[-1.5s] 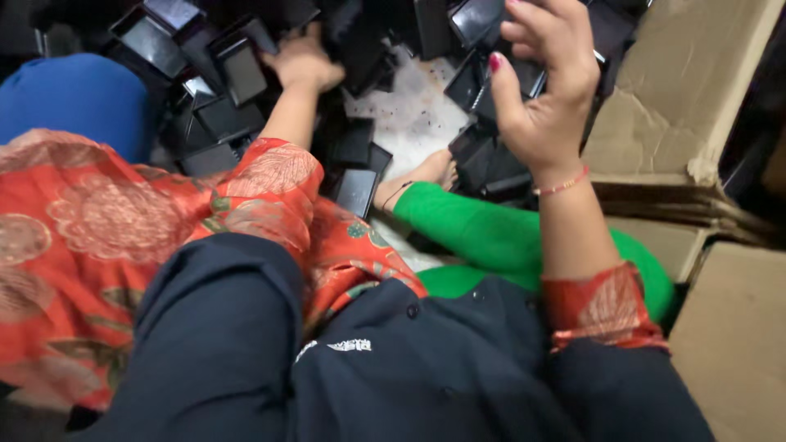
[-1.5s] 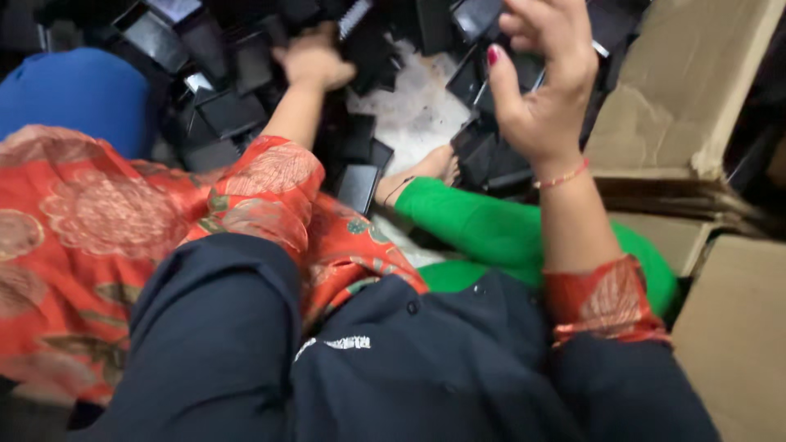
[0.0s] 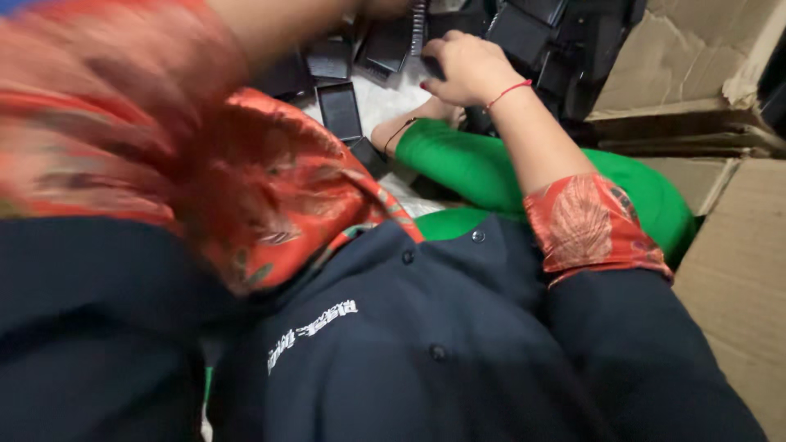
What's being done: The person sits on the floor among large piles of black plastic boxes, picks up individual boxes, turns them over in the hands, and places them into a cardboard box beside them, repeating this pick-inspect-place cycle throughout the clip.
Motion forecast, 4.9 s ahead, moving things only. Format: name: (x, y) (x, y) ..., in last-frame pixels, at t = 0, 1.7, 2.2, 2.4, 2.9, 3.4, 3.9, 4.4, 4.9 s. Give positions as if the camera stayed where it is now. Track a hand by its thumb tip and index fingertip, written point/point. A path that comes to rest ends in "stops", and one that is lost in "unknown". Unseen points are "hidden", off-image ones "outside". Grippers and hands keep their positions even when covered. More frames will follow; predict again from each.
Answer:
black plastic box half: hidden hidden hidden hidden (380, 69) outside outside outside outside
left hand: (400, 45)/(401, 40) outside unknown
right hand: (425, 84)/(426, 48) outside outside outside outside outside outside outside outside

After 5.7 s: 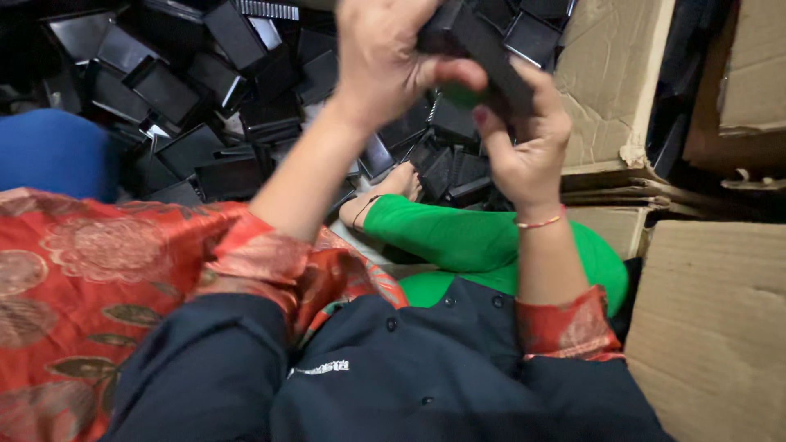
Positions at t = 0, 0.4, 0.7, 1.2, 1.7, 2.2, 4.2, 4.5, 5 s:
black ribbed plastic box half: hidden (337, 162) (333, 160) (458, 114) (489, 97) (545, 50) hidden hidden hidden
black plastic box half: (370, 86) (370, 86) (370, 86) (370, 86) (389, 85) (496, 60) hidden hidden hidden
black ribbed plastic box half: hidden hidden hidden hidden hidden (326, 110) (326, 110) (321, 111) (540, 85)
right hand: (483, 108)/(510, 65) (493, 96)/(523, 56) (474, 107)/(495, 67) (490, 106)/(453, 98) (504, 90)/(482, 92) (518, 72)/(533, 34) (472, 103)/(502, 48) (461, 114)/(487, 61) (516, 98)/(536, 72)

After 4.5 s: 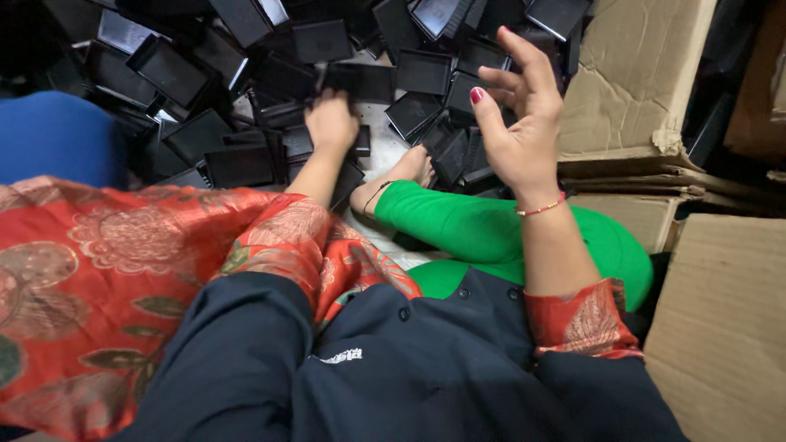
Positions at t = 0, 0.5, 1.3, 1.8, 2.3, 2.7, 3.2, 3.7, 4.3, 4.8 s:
black ribbed plastic box half: (334, 91) (567, 66) (499, 90) (494, 87) (494, 82) (454, 80) (424, 83) hidden hidden hidden
black plastic box half: (356, 140) (356, 140) (356, 140) (340, 150) (399, 141) (421, 96) (392, 124) hidden hidden hidden
black ribbed plastic box half: hidden hidden hidden hidden (361, 101) (361, 101) (361, 101) (361, 101) (400, 80) (499, 66)
black plastic box half: hidden hidden hidden hidden hidden hidden (337, 164) (337, 164) (337, 164) (348, 143)
left hand: (362, 105)/(350, 86) (451, 68)/(450, 58) (322, 127)/(275, 88) (349, 160)/(357, 125) (417, 119)/(426, 105) (442, 58)/(450, 15) (419, 76)/(415, 41) (306, 45)/(278, 16) (412, 61)/(405, 57) (364, 133)/(361, 120)
right hand: (480, 95)/(511, 38) (540, 78)/(562, 50) (490, 99)/(503, 73) (494, 90)/(501, 65) (525, 71)/(495, 62) (453, 98)/(482, 41) (427, 127)/(435, 78) (440, 115)/(464, 62) (423, 133)/(471, 57) (500, 88)/(520, 41)

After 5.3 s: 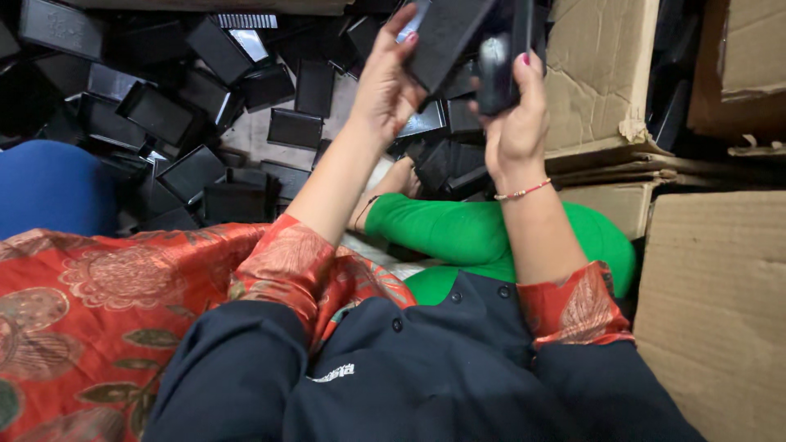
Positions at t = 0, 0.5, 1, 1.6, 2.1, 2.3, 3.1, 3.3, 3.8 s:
black ribbed plastic box half: (504, 61) (511, 62) (478, 41) (457, 47) (449, 78) hidden hidden hidden hidden
black plastic box half: (448, 39) (491, 69) (451, 43) (436, 50) (432, 93) hidden hidden hidden hidden
black ribbed plastic box half: (314, 88) (314, 88) (314, 88) (314, 88) (314, 88) (321, 91) (332, 95) (445, 53) (503, 84)
left hand: (412, 42)/(415, 15) (479, 82)/(461, 15) (459, 66)/outside (443, 62)/outside (468, 60)/(424, 10) unknown
right hand: (523, 59)/(506, 40) (502, 70)/(515, 23) (487, 84)/(497, 20) (464, 98)/(474, 33) (445, 117)/(457, 72) (473, 89)/(522, 28) (469, 98)/(503, 44) (469, 97)/(495, 62) (517, 73)/(492, 64)

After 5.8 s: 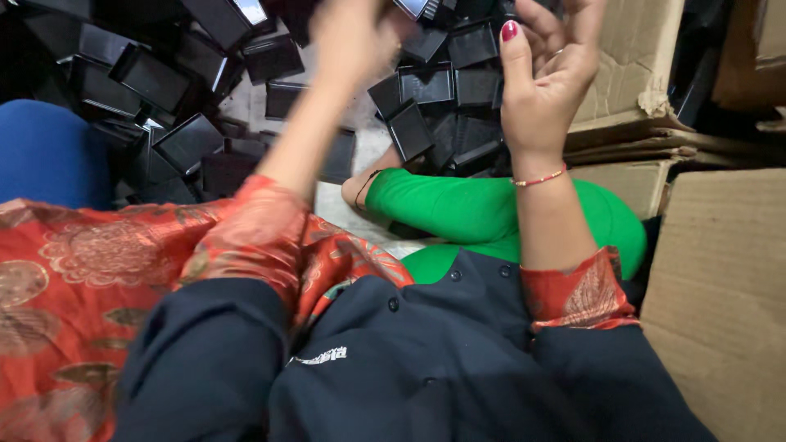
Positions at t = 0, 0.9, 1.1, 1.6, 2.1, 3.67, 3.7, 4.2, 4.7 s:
black ribbed box half with lettering: (426, 86) (500, 39) (501, 66) (480, 23) (511, 15) (489, 25) (488, 26) (468, 31) hidden
black plastic box half: hidden (423, 92) (415, 88) (419, 41) (476, 25) (463, 31) (463, 32) (452, 45) hidden
left hand: (398, 36)/(376, 2) (438, 64)/(453, 40) (395, 101)/(383, 55) (429, 68)/(405, 3) (485, 74)/outside (462, 28)/outside (459, 29)/outside (463, 42)/outside (404, 32)/(398, 10)
right hand: (507, 29)/outside (517, 47)/(535, 9) (520, 45)/(522, 9) (512, 43)/(531, 7) (496, 33)/outside (463, 73)/outside (463, 72)/outside (456, 74)/(464, 25) (502, 39)/outside

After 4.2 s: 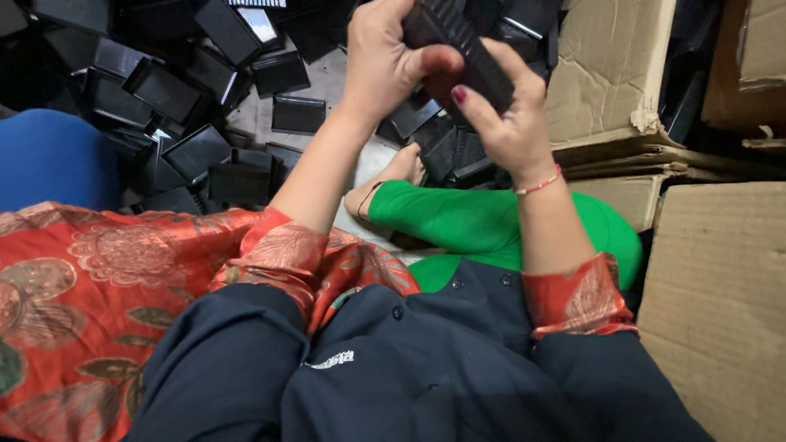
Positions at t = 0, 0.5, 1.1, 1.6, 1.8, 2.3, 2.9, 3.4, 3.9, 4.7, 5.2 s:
black ribbed plastic box half: (415, 113) (415, 113) (482, 57) (505, 65) (500, 63) (498, 50) (466, 43) (476, 45) (487, 46) hidden hidden
black plastic box half: (298, 114) (298, 114) (298, 114) (298, 114) (301, 118) (338, 71) (451, 47) (459, 52) (470, 53) hidden hidden
left hand: (462, 61)/(429, 20) (405, 50)/(399, 29) (459, 71)/(463, 62) (307, 115)/(297, 93) (313, 136)/(307, 125) (336, 85)/(336, 81) (423, 32)/(426, 2) (447, 53)/outside (451, 37)/(458, 11) unknown
right hand: (455, 91)/(463, 46) (499, 59)/(542, 8) (504, 57)/(539, 32) (538, 45)/(518, 43) (532, 43)/(505, 42) (533, 39)/(493, 44) (471, 54)/(472, 19) (481, 53)/(494, 2) (493, 55)/(491, 11) (561, 37)/(616, 12) (573, 40)/(590, 33)

